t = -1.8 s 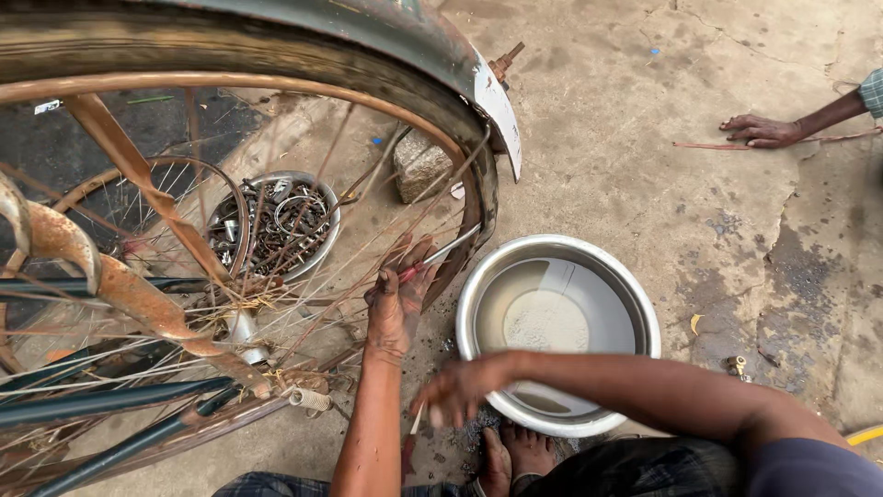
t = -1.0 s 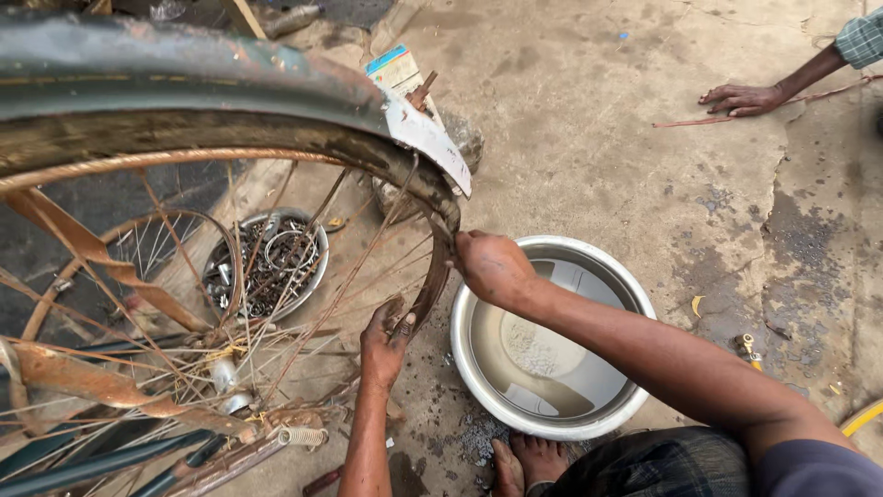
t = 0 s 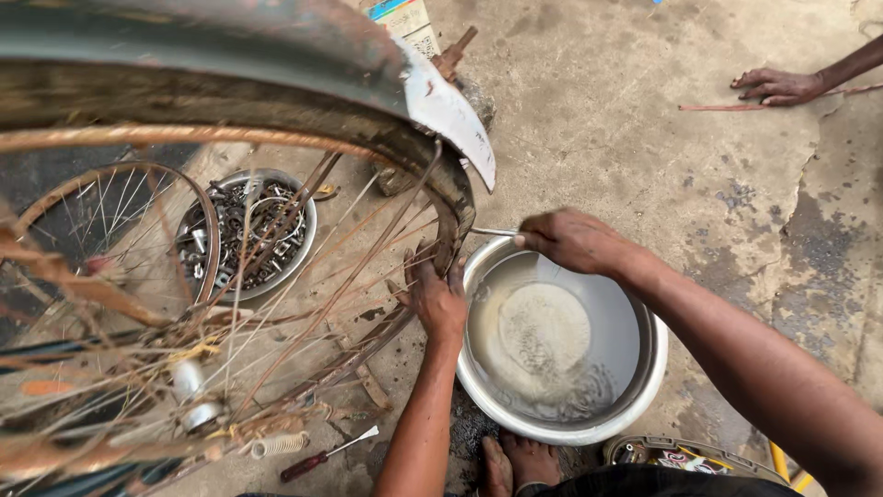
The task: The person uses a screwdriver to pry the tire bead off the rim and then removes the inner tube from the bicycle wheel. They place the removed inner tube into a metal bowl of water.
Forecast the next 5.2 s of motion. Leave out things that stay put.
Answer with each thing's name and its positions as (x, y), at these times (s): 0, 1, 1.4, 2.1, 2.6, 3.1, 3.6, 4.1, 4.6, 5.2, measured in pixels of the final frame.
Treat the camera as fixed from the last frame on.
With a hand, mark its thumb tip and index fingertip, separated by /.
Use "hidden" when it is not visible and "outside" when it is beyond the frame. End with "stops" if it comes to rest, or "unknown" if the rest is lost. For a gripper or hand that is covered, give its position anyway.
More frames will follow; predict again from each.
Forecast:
red-handled screwdriver: (508, 233) (483, 243) (377, 293) (498, 216) (474, 256) (475, 245) (470, 229) (520, 243) (477, 263) (506, 229)
rusty bicycle rear wheel with tire: (200, 352) (195, 366) (199, 349) (201, 337) (197, 360) (202, 350) (203, 333) (208, 342) (203, 359) (214, 337)
left hand: (457, 261)/(425, 251) (455, 274)/(434, 275) (467, 280)/(451, 273) (472, 251)/(438, 247) (452, 259)/(428, 267) (470, 239)/(440, 243) (458, 312)/(437, 285) (468, 260)/(431, 246) (458, 257)/(430, 254) (439, 307)/(405, 282)
right hand: (520, 241)/(529, 246) (490, 236)/(499, 240) (375, 300)/(367, 313) (499, 219)/(516, 222) (471, 251)/(480, 260) (461, 243)/(459, 255) (479, 250)/(476, 245) (531, 254)/(522, 261) (466, 258)/(464, 262) (516, 245)/(512, 241)

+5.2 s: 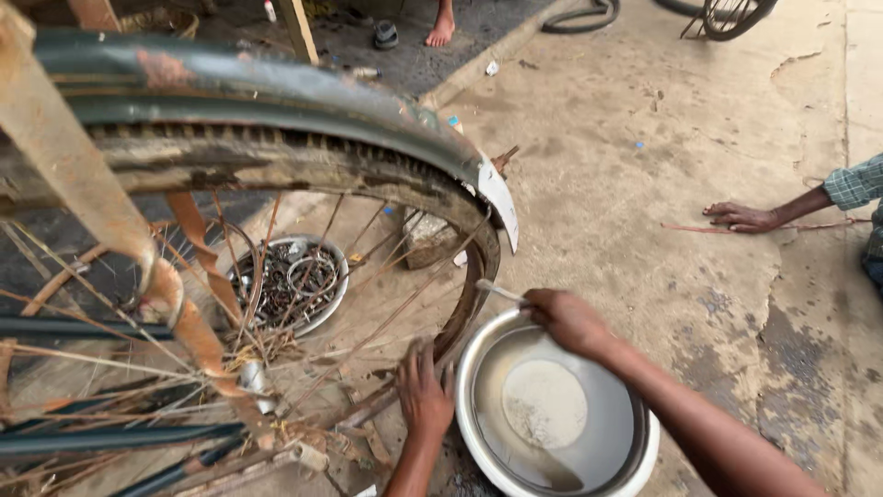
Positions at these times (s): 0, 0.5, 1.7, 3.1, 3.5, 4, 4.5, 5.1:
red-handled screwdriver: (517, 298) (513, 299) hidden (533, 293) (495, 308) (491, 271) (528, 289) (415, 293)
left hand: (451, 367)/(424, 340) (463, 338)/(439, 328) (468, 347)/(429, 324) (471, 353)/(430, 321) (470, 325)/(442, 321) (481, 380)/(455, 347) (475, 334)/(449, 323) (507, 310)/(468, 291)
right hand: (526, 312)/(522, 310) (521, 294)/(526, 296) (508, 342)/(493, 331) (533, 298)/(544, 309) (498, 305)/(493, 326) (492, 279)/(500, 278) (533, 284)/(547, 298) (421, 288)/(409, 285)

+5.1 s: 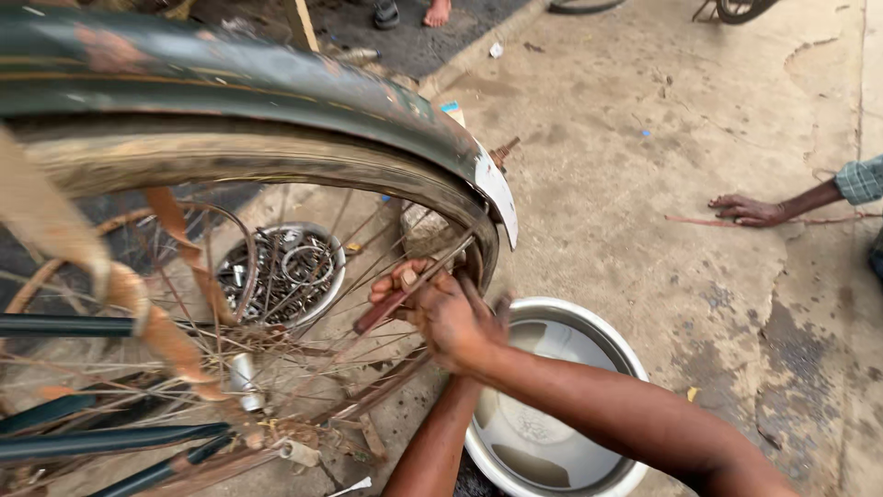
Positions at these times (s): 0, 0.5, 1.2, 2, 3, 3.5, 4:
red-handled screwdriver: (410, 287) (538, 283) (419, 327) (436, 304) (520, 305) (534, 301) (413, 323)
rusty bicycle rear wheel with tire: (243, 362) (243, 364) (234, 373) (234, 361) (230, 379) (239, 381) (236, 366)
left hand: (505, 304)/(466, 283) (476, 347)/(442, 314) (418, 357)/(397, 341) (518, 311)/(490, 281) (467, 333)/(444, 316) (464, 325)/(443, 314) (408, 329)/(430, 296)
right hand: (416, 283)/(404, 279) (543, 296)/(547, 305) (426, 328)/(409, 341) (420, 334)/(419, 331) (533, 304)/(515, 305) (542, 310)/(524, 304) (397, 328)/(387, 334)

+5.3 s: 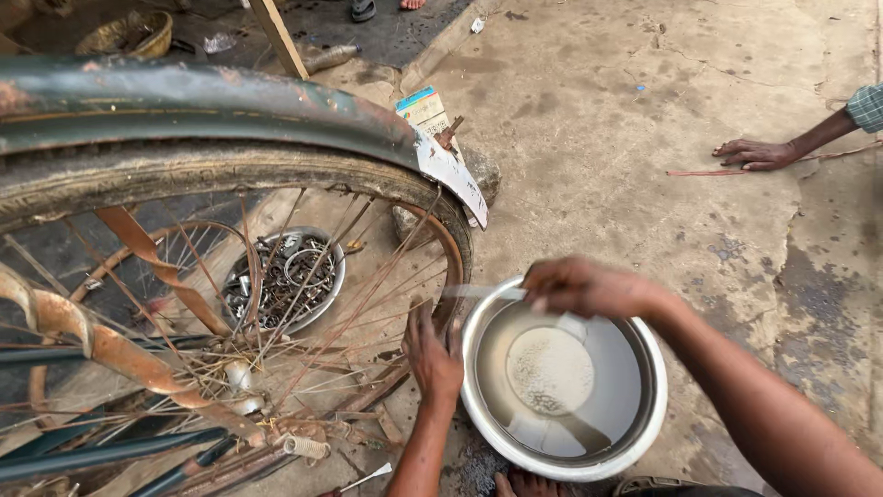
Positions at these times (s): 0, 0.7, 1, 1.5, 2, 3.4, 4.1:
red-handled screwdriver: (513, 291) (531, 249) (479, 298) (506, 300) (498, 303) hidden hidden
rusty bicycle rear wheel with tire: (240, 370) (240, 370) (240, 369) (246, 370) (255, 363) (235, 373) (217, 385)
left hand: (459, 324)/(427, 302) (471, 290)/(451, 281) (475, 294)/(455, 290) (438, 376)/(412, 354) (451, 340)/(426, 333) (384, 353)/(406, 345) (448, 351)/(419, 337)
right hand: (535, 305)/(523, 297) (545, 247)/(530, 254) (487, 314)/(486, 296) (529, 300)/(518, 296) (521, 304)/(512, 298) (470, 247)/(478, 216) (434, 262)/(467, 264)

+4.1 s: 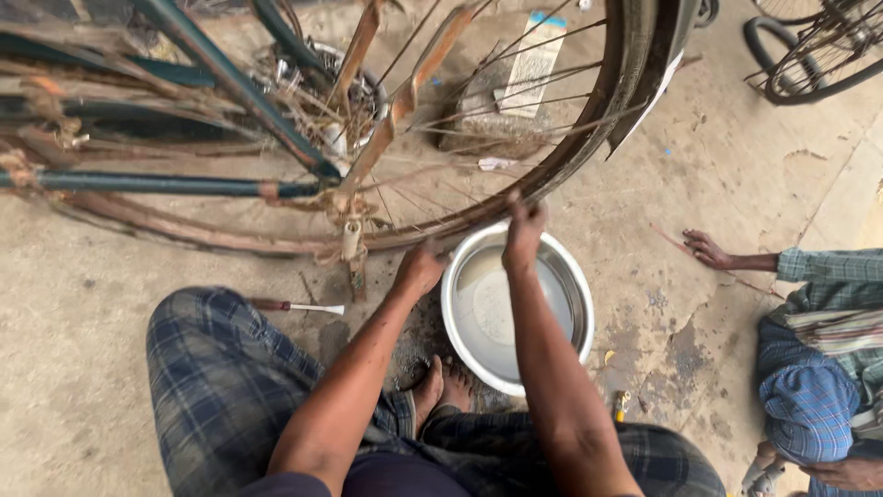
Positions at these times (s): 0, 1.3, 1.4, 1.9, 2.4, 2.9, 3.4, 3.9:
rusty bicycle rear wheel with tire: (331, 138) (340, 138) (343, 139) (354, 129) stops
black rubber inner tube: hidden (486, 234) (488, 233) (465, 236) (474, 236) stops
left hand: (463, 247)/(437, 224) (379, 194)/(401, 169) (379, 192)/(401, 168) (447, 236)/(450, 228) (457, 224)/(464, 217) (458, 231)/(462, 226) (459, 231)/(456, 235) (447, 237)/(445, 241)
right hand: (510, 169)/(522, 190) (470, 231)/(478, 222) (469, 227)/(476, 218) (468, 223)/(470, 215) (468, 233)/(478, 222) (469, 232)/(475, 224) (473, 230)/(479, 224) (464, 226)/(464, 217)

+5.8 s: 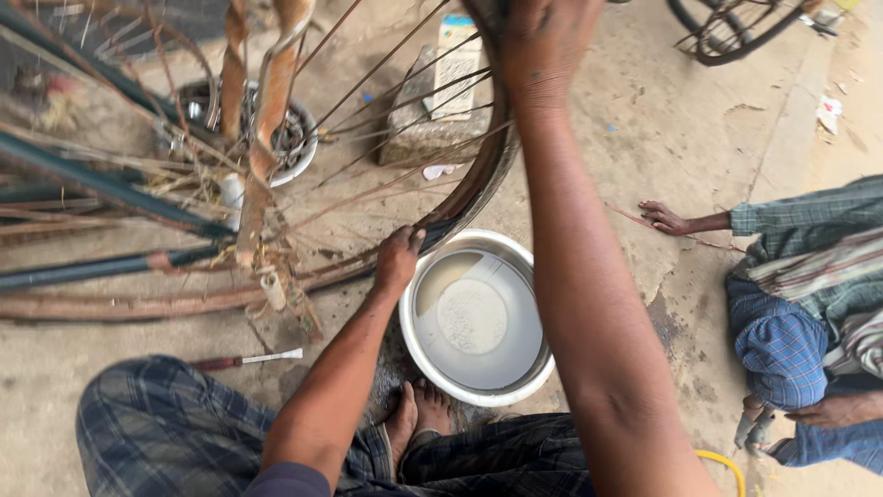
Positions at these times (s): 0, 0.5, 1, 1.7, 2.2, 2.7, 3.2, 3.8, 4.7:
rusty bicycle rear wheel with tire: (237, 191) (237, 191) (237, 191) (237, 191) (237, 191) (237, 191) (237, 191) (219, 132) (238, 152)
black rubber inner tube: (433, 235) (423, 227) (478, 228) (499, 184) (451, 131) (272, 208) (397, 137) (371, 147) (288, 228)
left hand: (430, 217)/(420, 216) (384, 321)/(374, 312) (465, 149)/(442, 133) (355, 68)/(365, 38) (488, 65)/(460, 44) (286, 265)/(289, 231) outside outside outside

